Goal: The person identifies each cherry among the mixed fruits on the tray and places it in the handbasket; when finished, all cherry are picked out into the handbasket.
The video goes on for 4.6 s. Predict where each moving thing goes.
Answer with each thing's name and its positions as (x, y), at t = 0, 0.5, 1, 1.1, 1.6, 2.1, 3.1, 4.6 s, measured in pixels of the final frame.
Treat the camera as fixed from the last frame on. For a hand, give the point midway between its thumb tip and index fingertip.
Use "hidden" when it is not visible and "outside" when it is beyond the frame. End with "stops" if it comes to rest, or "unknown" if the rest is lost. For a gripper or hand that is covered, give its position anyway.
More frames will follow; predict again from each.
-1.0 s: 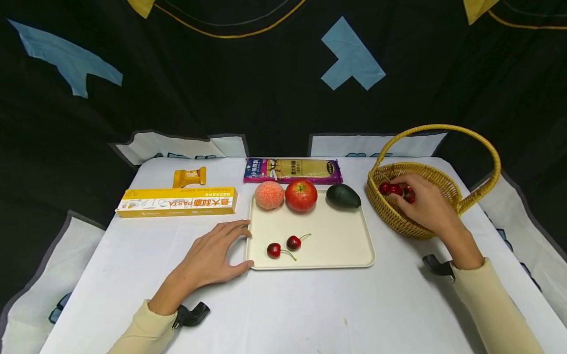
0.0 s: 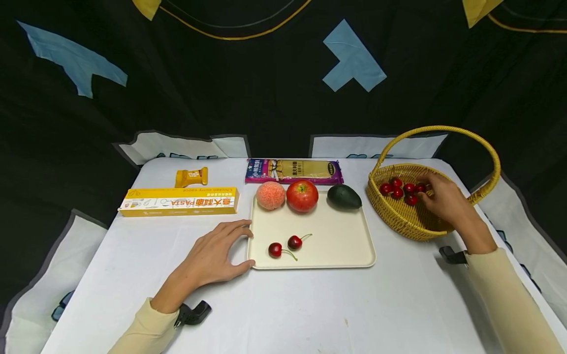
red cherry: (294, 242) (294, 242) (294, 242) (294, 242) (294, 242) (294, 242) (294, 242) (312, 235)
right hand: (409, 187) (409, 189) (407, 189) (407, 188) (394, 181) (362, 185) (301, 232) (305, 238)

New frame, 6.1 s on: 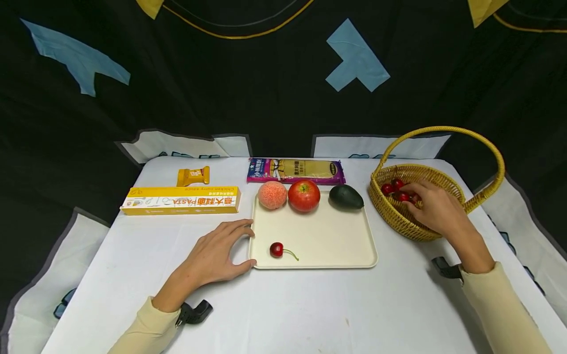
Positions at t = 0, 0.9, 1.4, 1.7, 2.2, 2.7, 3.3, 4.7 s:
right hand: (394, 198) (398, 202) (396, 199) (392, 192) (372, 183) (336, 191) (302, 214) (277, 254)

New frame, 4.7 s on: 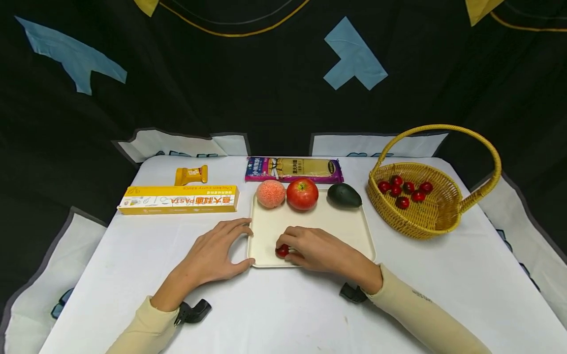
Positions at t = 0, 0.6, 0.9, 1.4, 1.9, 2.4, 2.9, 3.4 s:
red cherry: (283, 251) (300, 225) (316, 207) (352, 188) (388, 190) (403, 192) (410, 195) (414, 197)
right hand: (275, 253) (293, 229) (309, 211) (344, 191) (377, 190) (392, 191) (401, 194) (403, 198)

